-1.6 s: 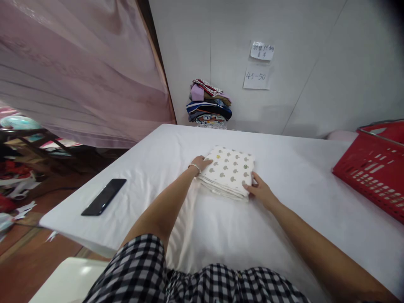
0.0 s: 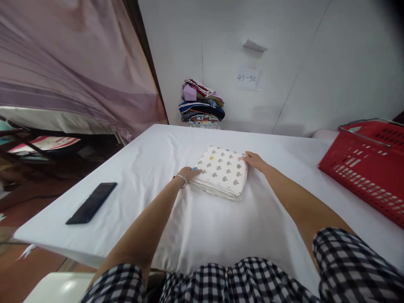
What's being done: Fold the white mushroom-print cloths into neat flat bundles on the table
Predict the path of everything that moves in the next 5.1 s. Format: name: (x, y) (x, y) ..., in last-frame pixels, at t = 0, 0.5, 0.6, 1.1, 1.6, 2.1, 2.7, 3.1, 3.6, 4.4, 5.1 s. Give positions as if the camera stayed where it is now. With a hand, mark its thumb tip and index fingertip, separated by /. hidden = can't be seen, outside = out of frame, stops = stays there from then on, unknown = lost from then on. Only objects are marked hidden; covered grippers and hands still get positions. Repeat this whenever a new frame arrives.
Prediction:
left hand: (202, 170)/(195, 174) (203, 154)/(198, 151) (200, 153)/(196, 152) (216, 188)/(213, 177) (195, 180)/(195, 181) (197, 182)/(197, 188) (199, 183)/(196, 191) (198, 185)/(194, 193) (201, 187)/(196, 193) stops
right hand: (243, 157)/(245, 152) (252, 185)/(257, 186) (255, 187)/(261, 191) (226, 185)/(223, 174) (205, 172)/(207, 177) (203, 175)/(203, 178) (203, 175)/(203, 179) (200, 177)/(199, 179) (200, 169)/(200, 172) (197, 164)/(197, 168) (198, 172)/(193, 170)

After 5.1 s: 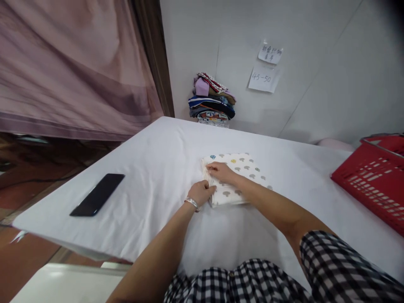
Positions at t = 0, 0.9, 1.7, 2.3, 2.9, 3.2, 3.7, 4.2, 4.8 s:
left hand: (214, 187)/(207, 192) (216, 184)/(209, 187) (216, 189)/(211, 192) (214, 186)/(211, 188) (215, 180)/(208, 181) (216, 176)/(210, 179) (212, 178)/(208, 182) (212, 177)/(207, 181) (212, 181)/(208, 188)
right hand: (211, 171)/(205, 168) (235, 187)/(231, 178) (238, 196)/(231, 190) (238, 196)/(230, 190) (237, 195)/(230, 191) (238, 195)/(230, 191) (238, 196)/(231, 191) (251, 197)/(247, 184) (245, 206)/(238, 194)

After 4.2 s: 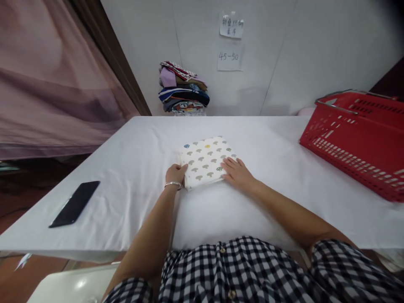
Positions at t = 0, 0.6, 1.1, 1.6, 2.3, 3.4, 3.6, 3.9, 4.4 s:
white mushroom-print cloth: (207, 162) (211, 162) (211, 163) (211, 161) (209, 163) (214, 162) (231, 157) (238, 156) (242, 154)
left hand: (187, 166)/(183, 171) (184, 169)/(182, 176) (185, 184)/(185, 187) (192, 171)/(189, 169) (196, 157)/(192, 153) (191, 158)/(180, 154) (211, 159)/(199, 154) (216, 159)/(207, 154) (209, 149)/(209, 146)
right hand: (222, 176)/(218, 165) (216, 184)/(210, 176) (195, 195)/(188, 182) (202, 183)/(197, 173) (202, 151)/(201, 145) (228, 146)/(232, 139) (243, 136)/(247, 128) (246, 142)/(246, 136) (226, 152)/(224, 154)

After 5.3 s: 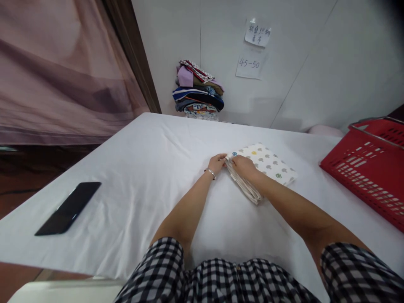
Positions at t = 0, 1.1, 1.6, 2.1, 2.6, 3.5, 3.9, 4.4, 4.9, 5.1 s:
left hand: (225, 160)/(228, 156) (220, 160)/(224, 158) (224, 161)/(227, 158) (224, 160)/(225, 159) (225, 161)/(226, 156) (259, 203)/(259, 201) (259, 202)/(258, 206) (257, 203)/(254, 208) (260, 206)/(255, 211) (257, 209)/(256, 211)
right hand: (235, 163)/(233, 164) (232, 165)/(230, 167) (232, 165)/(230, 166) (246, 185)/(247, 183) (275, 204)/(270, 196) (265, 199)/(263, 198) (262, 201)/(260, 199) (261, 204)/(259, 204) (267, 196)/(262, 190) (251, 192)/(245, 180)

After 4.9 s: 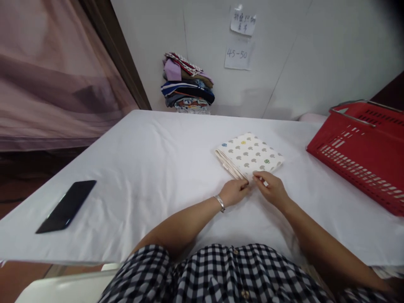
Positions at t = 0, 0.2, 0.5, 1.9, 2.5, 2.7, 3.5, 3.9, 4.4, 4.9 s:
white mushroom-print cloth: (249, 157) (250, 157) (249, 156) (240, 161) (233, 170) (233, 170) (233, 170) (233, 170) (233, 169) (228, 156)
left hand: (250, 189)/(246, 194) (248, 192)/(247, 194) (238, 178)/(240, 181) (215, 155)/(211, 153) (221, 165)/(215, 153) (221, 167)/(216, 157) (219, 167)/(215, 155) (218, 166)/(212, 157) (213, 165)/(206, 159) (207, 139)/(202, 135)
right hand: (256, 179)/(251, 175) (242, 177)/(236, 168) (240, 180)/(235, 170) (266, 152)/(273, 143) (242, 155)/(243, 144) (241, 161)/(242, 153) (208, 151)/(207, 145) (231, 149)/(229, 142) (241, 151)/(241, 141) unknown

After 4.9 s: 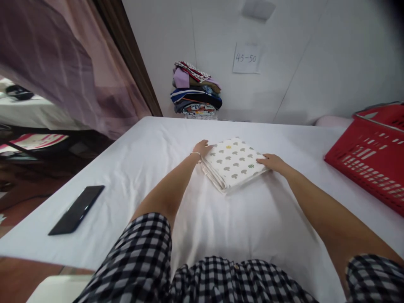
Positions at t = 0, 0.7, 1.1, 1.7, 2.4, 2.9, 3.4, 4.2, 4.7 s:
white mushroom-print cloth: (233, 164) (237, 168) (240, 173) (239, 173) (238, 174) (236, 174) (237, 174) (242, 172) (242, 172)
left hand: (212, 145)/(207, 141) (213, 183)/(213, 182) (218, 187)/(217, 192) (218, 190)/(216, 196) (218, 192)/(218, 197) (217, 192)/(218, 198) (217, 188)/(217, 192) (214, 171)/(213, 173) (211, 168)/(211, 170)

